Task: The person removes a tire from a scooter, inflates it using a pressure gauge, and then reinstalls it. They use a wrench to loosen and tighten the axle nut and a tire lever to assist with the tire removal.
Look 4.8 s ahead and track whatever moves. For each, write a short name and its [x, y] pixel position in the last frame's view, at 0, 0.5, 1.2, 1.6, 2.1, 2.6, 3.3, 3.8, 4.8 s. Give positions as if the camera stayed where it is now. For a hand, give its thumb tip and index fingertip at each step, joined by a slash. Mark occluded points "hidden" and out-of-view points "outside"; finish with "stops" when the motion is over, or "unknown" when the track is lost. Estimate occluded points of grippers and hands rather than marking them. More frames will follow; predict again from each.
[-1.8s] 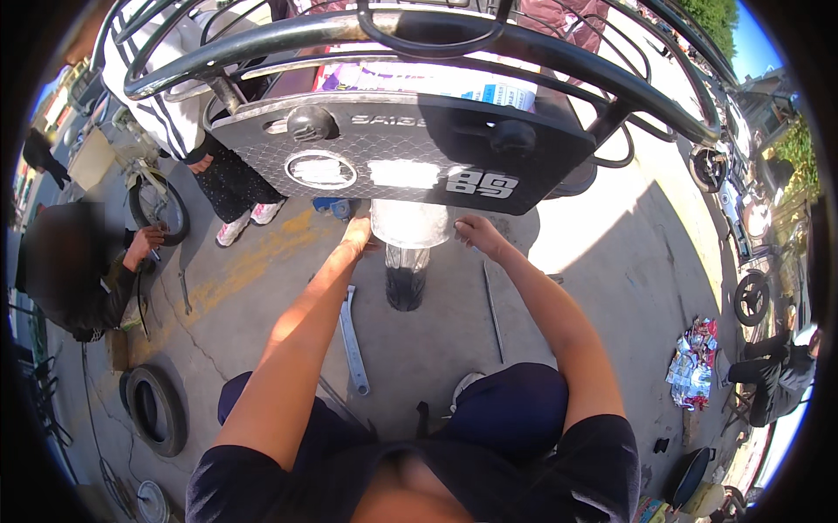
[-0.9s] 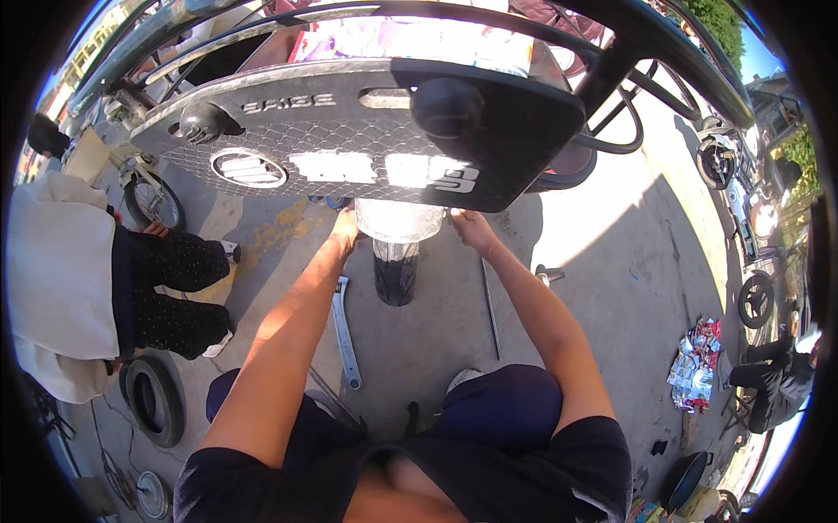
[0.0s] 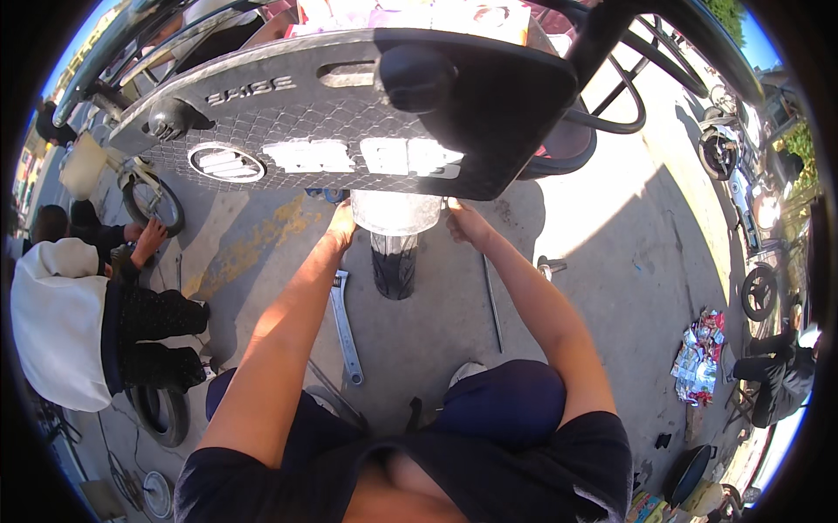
ratchet socket wrench with black handle: [549, 269] [549, 269] [549, 269] [549, 289] [562, 288] [517, 280] [472, 309] [468, 318] [489, 302]
dark-handled pliers: hidden hidden [315, 276] [320, 268] [364, 253] [349, 247] [350, 248] [361, 246] [365, 233]
left hand: [364, 199]/[371, 198] [369, 188]/[376, 199] [324, 305]/[313, 291] [319, 266]/[322, 275] [367, 251]/[375, 254] [353, 258]/[359, 263] [355, 255]/[358, 254] [376, 244]/[374, 248] [376, 246]/[366, 232]
right hand: [448, 198]/[449, 215] [452, 193]/[450, 209] [538, 239]/[549, 232] [550, 308]/[561, 302] [562, 290]/[567, 296] [541, 239]/[536, 241] [486, 269]/[483, 274] [469, 285]/[472, 289] [478, 275]/[489, 271]

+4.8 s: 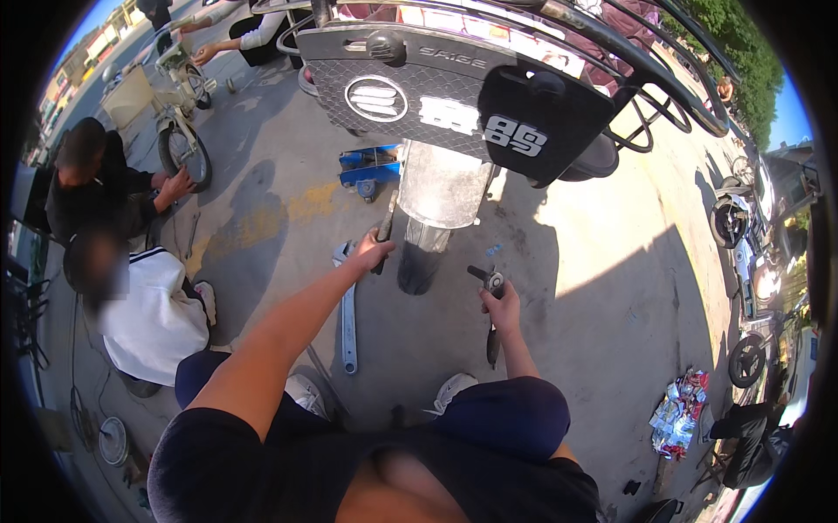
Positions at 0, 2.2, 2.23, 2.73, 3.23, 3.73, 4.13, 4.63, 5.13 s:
ratchet socket wrench with black handle: [494, 310] [535, 244] [532, 241] [480, 216] [524, 195] [534, 228] [491, 221] [529, 204] [524, 206]
left hand: [394, 245]/[385, 232] [368, 237]/[377, 233] [367, 237]/[377, 233] [359, 243]/[368, 235] [368, 235]/[374, 226] [368, 231]/[378, 226] [360, 244]/[367, 238] [371, 241]/[374, 229] [375, 239]/[382, 230]
right hand: [483, 290]/[493, 288] [502, 269]/[496, 249] [502, 255]/[501, 237] [480, 194]/[477, 206] [509, 164]/[511, 170] [497, 230]/[516, 219] [476, 197]/[476, 208] [505, 167]/[517, 170] [504, 170]/[514, 175]

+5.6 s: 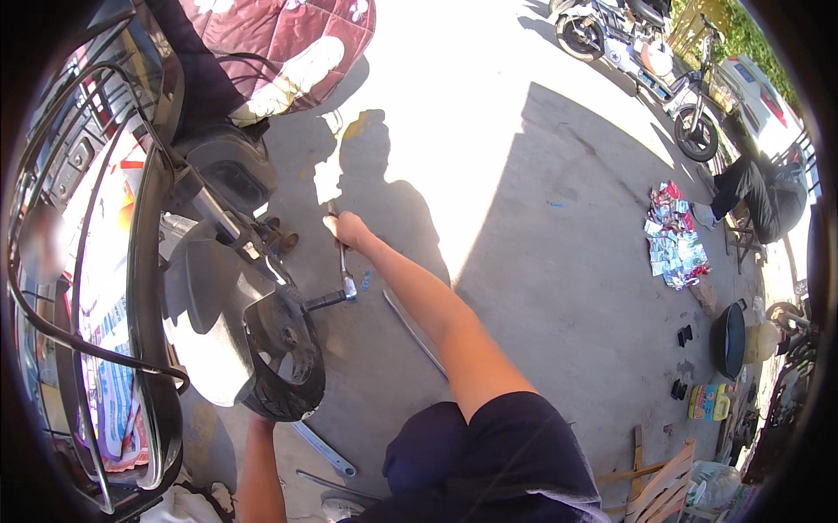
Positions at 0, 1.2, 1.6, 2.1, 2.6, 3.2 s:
ratchet socket wrench with black handle: [342, 256] [384, 291] [376, 282] [358, 279] [354, 303] [359, 299]
right hand: [328, 221]/[338, 234] [365, 260]/[381, 260] [369, 247]/[384, 249] [348, 264]/[361, 246] [345, 311]/[350, 284] [353, 305]/[361, 282]

